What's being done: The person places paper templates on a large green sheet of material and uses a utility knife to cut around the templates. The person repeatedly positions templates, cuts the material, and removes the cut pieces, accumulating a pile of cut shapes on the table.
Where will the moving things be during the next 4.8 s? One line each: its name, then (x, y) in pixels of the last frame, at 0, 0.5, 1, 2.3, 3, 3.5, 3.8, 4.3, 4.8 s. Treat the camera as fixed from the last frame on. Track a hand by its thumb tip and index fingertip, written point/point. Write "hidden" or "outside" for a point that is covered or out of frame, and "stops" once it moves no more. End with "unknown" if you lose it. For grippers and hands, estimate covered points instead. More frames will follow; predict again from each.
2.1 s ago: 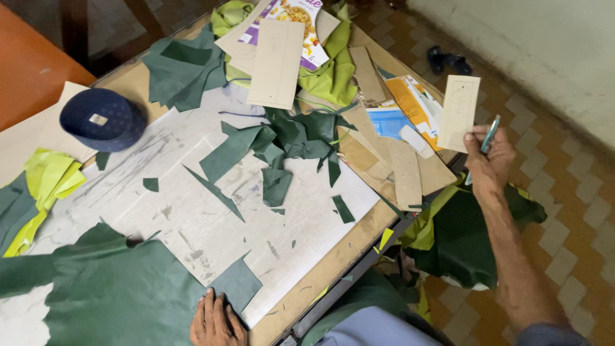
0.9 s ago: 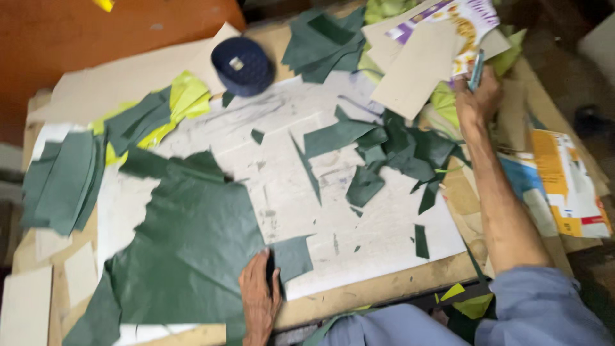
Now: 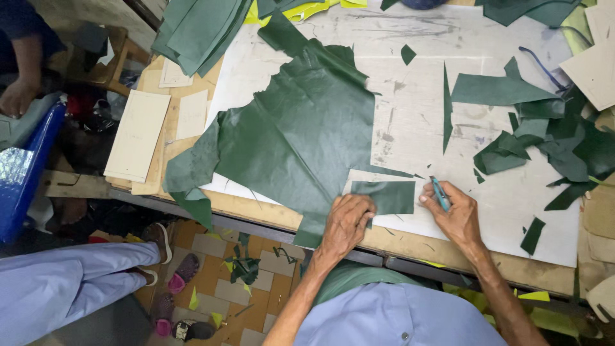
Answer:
teal utility knife: (439, 193) (416, 221) (481, 228) (378, 140) (341, 138) outside (436, 125) (473, 160) (423, 133)
large dark green leather sheet: (298, 135) (298, 135) (310, 135) (289, 126) (281, 125) (240, 141) (305, 109) (311, 111) (310, 108)
rectangular green leather piece: (382, 197) (380, 213) (461, 189) (461, 146) (461, 146) (461, 146) (456, 147) (449, 149) (471, 157)
left hand: (371, 214)/(369, 209) (246, 153)/(244, 145) (289, 104)/(276, 79) (146, 153)/(156, 159) (157, 165)/(156, 156) (199, 222)/(218, 219) (413, 256)/(415, 255) (345, 199)/(349, 183) (335, 187)/(343, 176)
right hand: (415, 201)/(420, 189) (394, 227)/(400, 220) (463, 209)/(471, 203) (360, 153)/(379, 133) (331, 145)/(338, 145) (327, 13)/outside (423, 129)/(427, 118) (455, 166)/(468, 154) (405, 125)/(412, 124)

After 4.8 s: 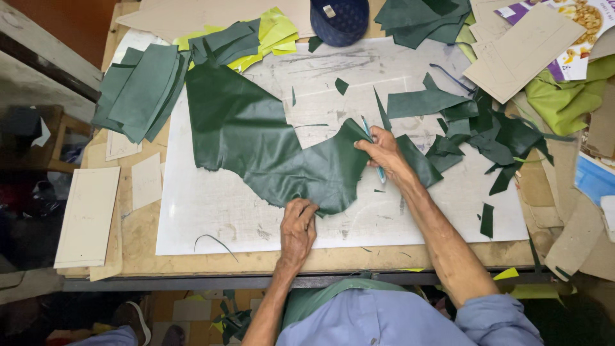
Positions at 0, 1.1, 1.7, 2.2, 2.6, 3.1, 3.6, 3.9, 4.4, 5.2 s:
teal utility knife: (374, 150) (450, 165) (382, 258) (378, 206) (377, 210) (377, 208) (374, 214) (365, 207) (371, 252) (360, 183)
large dark green leather sheet: (269, 149) (266, 176) (258, 162) stops
rectangular green leather piece: (419, 161) (417, 160) (349, 263) (340, 205) (340, 203) (341, 202) (322, 191) stops
left hand: (310, 216)/(315, 205) (401, 245)/(381, 203) (335, 244)/(337, 238) (315, 202)/(308, 183) (308, 197)/(307, 187) (307, 191)/(305, 187) (346, 221)/(349, 207) (351, 220)/(352, 202) (354, 222)/(354, 201) (345, 212)/(336, 198)
right hand: (357, 146)/(363, 144) (427, 169)/(435, 168) (364, 266)/(367, 247) (362, 213)/(370, 215) (362, 214)/(367, 217) (362, 213)/(368, 217) (372, 215)/(374, 202) (363, 207)/(365, 195) (371, 257)/(371, 242) (371, 188)/(359, 177)

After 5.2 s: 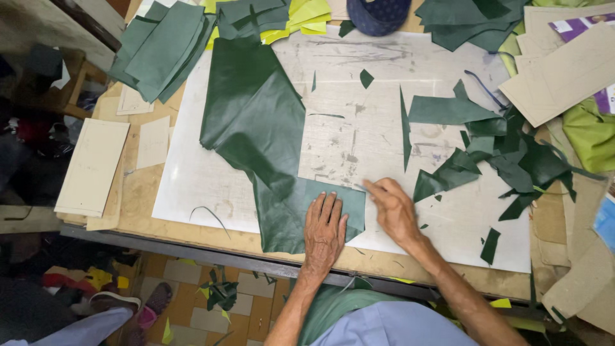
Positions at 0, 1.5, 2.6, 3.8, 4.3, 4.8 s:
teal utility knife: (367, 188) hidden (339, 110) (394, 221) (377, 188) (360, 156)
rectangular green leather piece: (336, 202) (336, 202) (336, 202) (336, 202) (336, 202) (279, 195)
left hand: (345, 216)/(338, 199) (344, 198)/(329, 181) (337, 192)/(325, 174) (313, 175)/(315, 170) (343, 217)/(337, 185) (283, 187)/(283, 176)
right hand: (377, 196)/(367, 181) (334, 164)/(308, 171) (354, 121)/(344, 112) (418, 227)/(398, 214) (397, 203)/(369, 188) (376, 163)/(373, 158)

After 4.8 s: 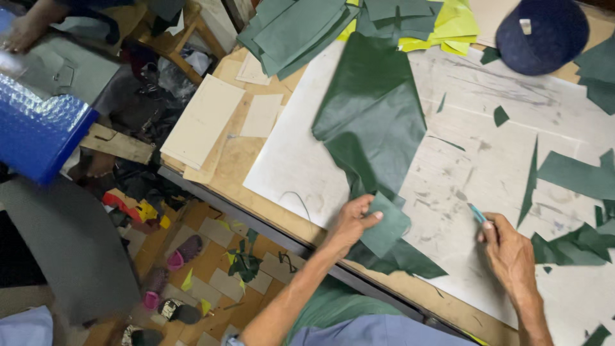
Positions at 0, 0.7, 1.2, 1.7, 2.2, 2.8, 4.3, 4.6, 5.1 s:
teal utility knife: (479, 215) (485, 239) (429, 277) (588, 339) outside outside stops
rectangular green leather piece: (384, 224) (320, 27) (331, 19) stops
long angular green leather scrap: (577, 176) (577, 176) (577, 176) (577, 176) (577, 176) (577, 176) (504, 229) (504, 198) (501, 260)
folded green leather scrap: (603, 257) (603, 257) (603, 257) (603, 257) outside (485, 260) hidden hidden hidden
left hand: (381, 213)/(382, 201) (296, 39)/(289, 21) (338, 171)/(337, 172) (442, 255)/(445, 234) (614, 288)/outside (459, 219)/(458, 221) (479, 227)/(497, 224) (506, 228)/(512, 210) (487, 300)/(502, 292)
right hand: (487, 226)/(482, 218) (491, 243)/(489, 242) (418, 269)/(431, 269) (574, 335)/(590, 332) outside outside (609, 251)/(611, 232) (560, 215)/(592, 190) (564, 272)/(558, 260)

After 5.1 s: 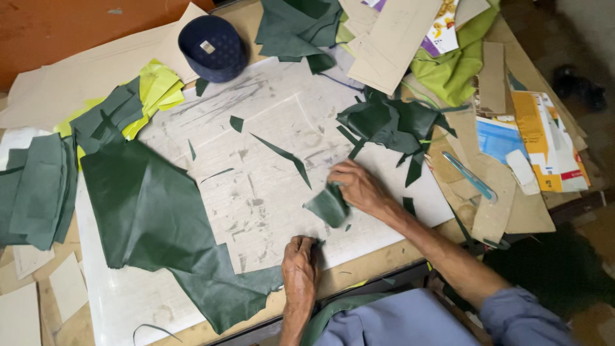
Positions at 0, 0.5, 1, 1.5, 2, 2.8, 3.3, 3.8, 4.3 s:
large dark green leather sheet: (165, 229) (165, 229) (165, 229) (165, 229) (165, 229) (175, 196) (121, 254) (127, 285) (197, 185)
long angular green leather scrap: (329, 204) (419, 63) (402, 60) stops
thin pointed green leather sliver: (286, 157) (286, 157) (310, 157) hidden hidden hidden hidden hidden hidden
small narrow green leather strip: (408, 206) (408, 206) (370, 220) (352, 246) hidden hidden hidden hidden hidden
left hand: (310, 256)/(313, 242) (351, 192)/(367, 190) (333, 182)/(340, 176) (228, 166)/(224, 154) (412, 305)/(421, 293) (194, 225)/(185, 219) outside/(144, 331) outside (53, 305)/(39, 259)
right hand: (344, 186)/(333, 182) (418, 132)/(446, 107) (379, 193)/(374, 180) (357, 230)/(355, 235) (361, 193)/(354, 163) (282, 226)/(283, 214) unknown

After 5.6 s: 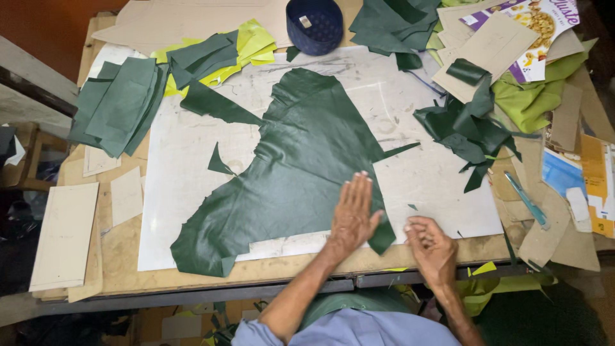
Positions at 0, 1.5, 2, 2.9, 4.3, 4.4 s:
teal utility knife: (527, 200) (532, 182) (564, 109) (528, 165) (485, 200) (483, 202)
small beige cardboard template: hidden hidden (493, 49) (477, 44) (494, 121) (489, 126)
large dark green leather sheet: (293, 178) (296, 160) stops
long angular green leather scrap: (471, 77) (471, 77) (471, 77) (459, 189) stops
left hand: (380, 211)/(365, 178) (425, 166)/(426, 141) (497, 157)/(506, 152) (471, 49)/(459, 40) (455, 130)/(448, 124) (451, 134)/(445, 128)
right hand: (413, 230)/(415, 219) (525, 190)/(521, 184) (544, 104)/(542, 99) (505, 164)/(501, 160) (471, 203)/(467, 204) (469, 204)/(465, 205)

